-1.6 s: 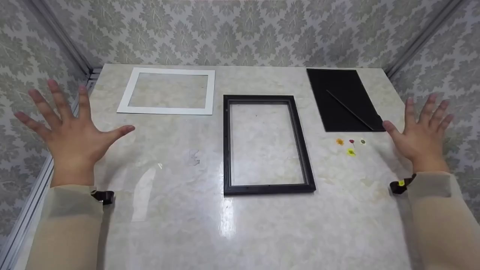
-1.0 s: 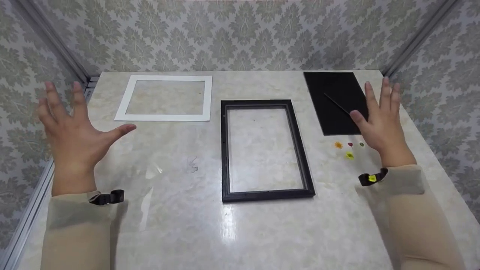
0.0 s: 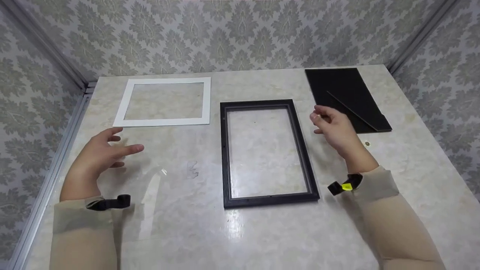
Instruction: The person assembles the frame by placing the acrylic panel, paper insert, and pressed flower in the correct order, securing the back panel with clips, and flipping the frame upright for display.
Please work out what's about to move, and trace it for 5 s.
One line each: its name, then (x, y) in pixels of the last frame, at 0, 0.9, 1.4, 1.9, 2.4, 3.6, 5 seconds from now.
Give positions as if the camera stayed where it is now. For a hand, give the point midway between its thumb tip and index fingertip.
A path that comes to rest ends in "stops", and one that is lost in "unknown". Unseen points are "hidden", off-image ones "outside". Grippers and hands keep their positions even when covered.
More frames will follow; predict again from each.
clear acrylic panel: (165, 189) (170, 187) (170, 186) (171, 186) (172, 188) (160, 154) (233, 131)
black picture frame: (265, 151) (265, 152) (265, 152) (265, 151) (264, 151) (264, 152) (257, 143)
left hand: (128, 134) (144, 160) (144, 160) (142, 164) (141, 171) (114, 137) (191, 101)
right hand: (308, 109) (293, 136) (293, 136) (294, 136) (294, 136) (293, 135) (287, 126)

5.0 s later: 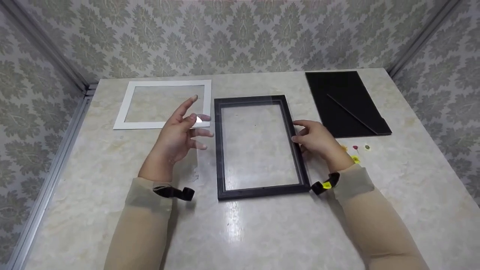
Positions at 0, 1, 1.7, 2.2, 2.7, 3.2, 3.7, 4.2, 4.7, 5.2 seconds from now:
clear acrylic panel: (234, 133) (257, 141) stops
white paper mat insert: (165, 103) (165, 103) (165, 103) (165, 103) (165, 103) (165, 103) (165, 103) (166, 103) (163, 103) (158, 94)
left hand: (192, 103) (219, 116) (220, 126) (219, 128) (219, 131) (216, 128) (155, 108) (121, 123) (119, 124) (112, 107)

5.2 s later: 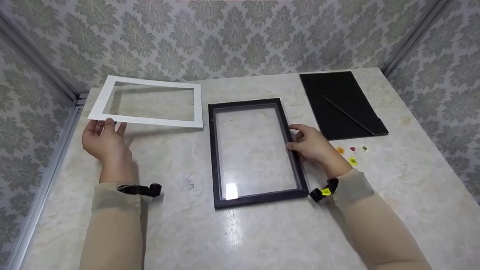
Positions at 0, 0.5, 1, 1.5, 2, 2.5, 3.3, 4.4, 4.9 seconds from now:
white paper mat insert: (150, 102) (147, 104) (145, 103) (169, 98) (210, 115) (238, 138) (253, 147) stops
left hand: (102, 117) (101, 122) (95, 124) (112, 114) (154, 108) (187, 106) (210, 115) (216, 133) (208, 128)

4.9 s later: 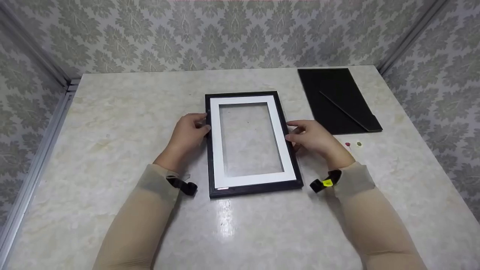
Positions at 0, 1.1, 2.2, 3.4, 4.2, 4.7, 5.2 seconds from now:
right hand: (282, 129) (362, 131) (356, 140) stops

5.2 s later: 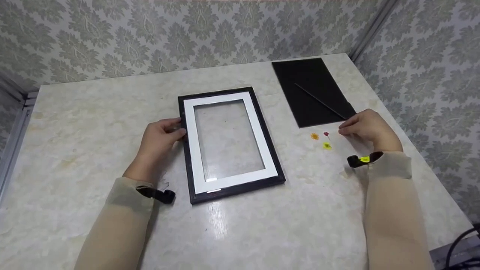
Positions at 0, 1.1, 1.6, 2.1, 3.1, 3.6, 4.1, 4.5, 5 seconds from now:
white pressed flower: (338, 132) (340, 132) (329, 122) (290, 110) (238, 119) stops
right hand: (333, 130) (336, 129) (324, 123) (285, 111) (234, 119) (233, 115) (249, 112) (285, 114) (319, 119)

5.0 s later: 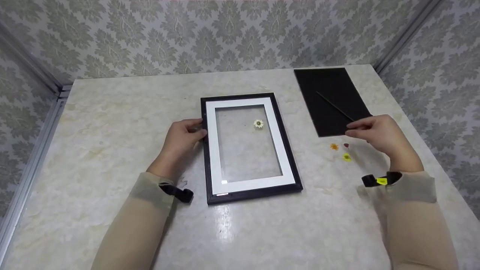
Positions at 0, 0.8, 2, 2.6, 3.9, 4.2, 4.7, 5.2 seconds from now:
red pressed flower: (346, 146) (346, 146) (346, 146) (346, 146) (283, 117) (263, 122) (232, 125) (228, 126)
right hand: (340, 130) (347, 148) (347, 147) (348, 152) (284, 123) (266, 129) (235, 130) (234, 128)

